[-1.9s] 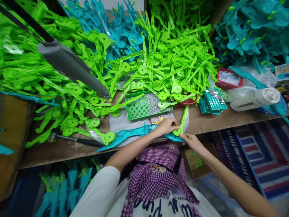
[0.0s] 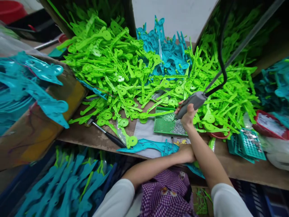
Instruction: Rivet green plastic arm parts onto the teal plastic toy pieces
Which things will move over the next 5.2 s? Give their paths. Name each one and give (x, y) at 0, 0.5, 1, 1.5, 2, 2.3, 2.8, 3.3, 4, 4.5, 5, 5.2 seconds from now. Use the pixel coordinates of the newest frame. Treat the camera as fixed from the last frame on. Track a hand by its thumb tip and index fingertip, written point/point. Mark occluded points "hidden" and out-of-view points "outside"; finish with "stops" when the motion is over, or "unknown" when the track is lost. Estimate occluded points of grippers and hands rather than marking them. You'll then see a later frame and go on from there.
grey electric screwdriver: (191, 104) (193, 103) (193, 104) (206, 104) (263, 143) (258, 137) (252, 136) (225, 120) (195, 102) (195, 103) (234, 116) (275, 155)
green plastic arm with silver blade: hidden (211, 145) (211, 145) (212, 144) (206, 157) (207, 157) (207, 157) (207, 159) (211, 147) (211, 146) (203, 162) (206, 158)
right hand: (191, 103)/(181, 104) (192, 103)/(183, 104) (192, 103)/(184, 104) (213, 105)/(195, 104) (278, 148)/(254, 134) (269, 141)/(254, 129) (264, 140)/(248, 133) unknown

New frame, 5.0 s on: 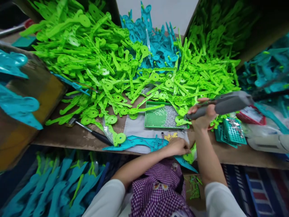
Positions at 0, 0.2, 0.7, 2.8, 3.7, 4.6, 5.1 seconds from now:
grey electric screwdriver: (219, 105) (284, 156) outside (178, 100) hidden outside (251, 168)
green plastic arm with silver blade: (193, 152) (198, 150) (209, 157) (197, 138) (203, 157) (204, 154) (214, 161)
left hand: (190, 152)/(188, 150) (190, 152)/(189, 150) (190, 151)/(189, 149) (185, 151)/(186, 148) (192, 150)/(189, 147) (193, 147)/(189, 145) (167, 135)/(172, 134)
right hand: (210, 106)/(200, 103) (246, 138)/(227, 129) (242, 155)/(228, 145) (177, 96)/(171, 94) (249, 182)/(224, 161) (216, 167)/(210, 158) (197, 139)/(200, 133)

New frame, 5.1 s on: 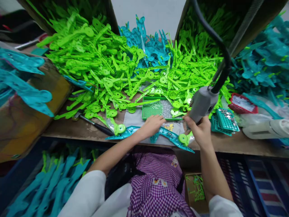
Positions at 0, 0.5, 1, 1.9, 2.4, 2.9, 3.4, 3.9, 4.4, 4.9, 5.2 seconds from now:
grey electric screwdriver: (201, 106) (111, 56) stops
left hand: (162, 124)/(168, 123) (157, 129)/(158, 129) (157, 135)/(161, 135) (157, 131)/(157, 132) (157, 136)/(156, 136) (158, 137)/(159, 136) (160, 130)/(158, 130) (157, 135)/(158, 135) stops
right hand: (185, 119)/(188, 115) (170, 114)/(174, 105) (159, 146)/(157, 143) (167, 128)/(165, 128) (161, 122)/(155, 125) (151, 125)/(146, 130) (151, 138)/(153, 134) (162, 129)/(161, 127) (160, 129)/(158, 127) (162, 132)/(159, 130) (164, 134)/(164, 134)

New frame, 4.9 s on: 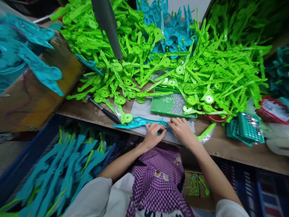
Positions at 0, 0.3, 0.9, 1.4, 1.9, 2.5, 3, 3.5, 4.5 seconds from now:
left hand: (165, 130)/(165, 132) (165, 130)/(165, 132) (165, 130)/(165, 130) (166, 130)/(165, 130) (166, 131)/(166, 131) (166, 130)/(166, 130) (167, 130)/(167, 130) (168, 128)/(168, 128) (165, 130)/(171, 128)
right hand: (170, 127)/(167, 125) (173, 130)/(172, 131) (173, 130)/(169, 128) (170, 126)/(168, 125) (170, 124)/(168, 124) (169, 124)/(169, 125) (169, 126)/(167, 125) (169, 125)/(168, 125) (180, 131)/(180, 133)

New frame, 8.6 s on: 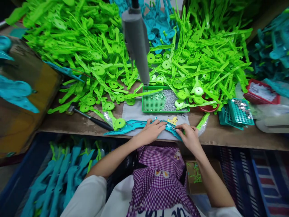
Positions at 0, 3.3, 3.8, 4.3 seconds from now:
teal toy bow cover shell: hidden outside (258, 63) (188, 115)
right hand: (177, 130)/(176, 129) outside unknown

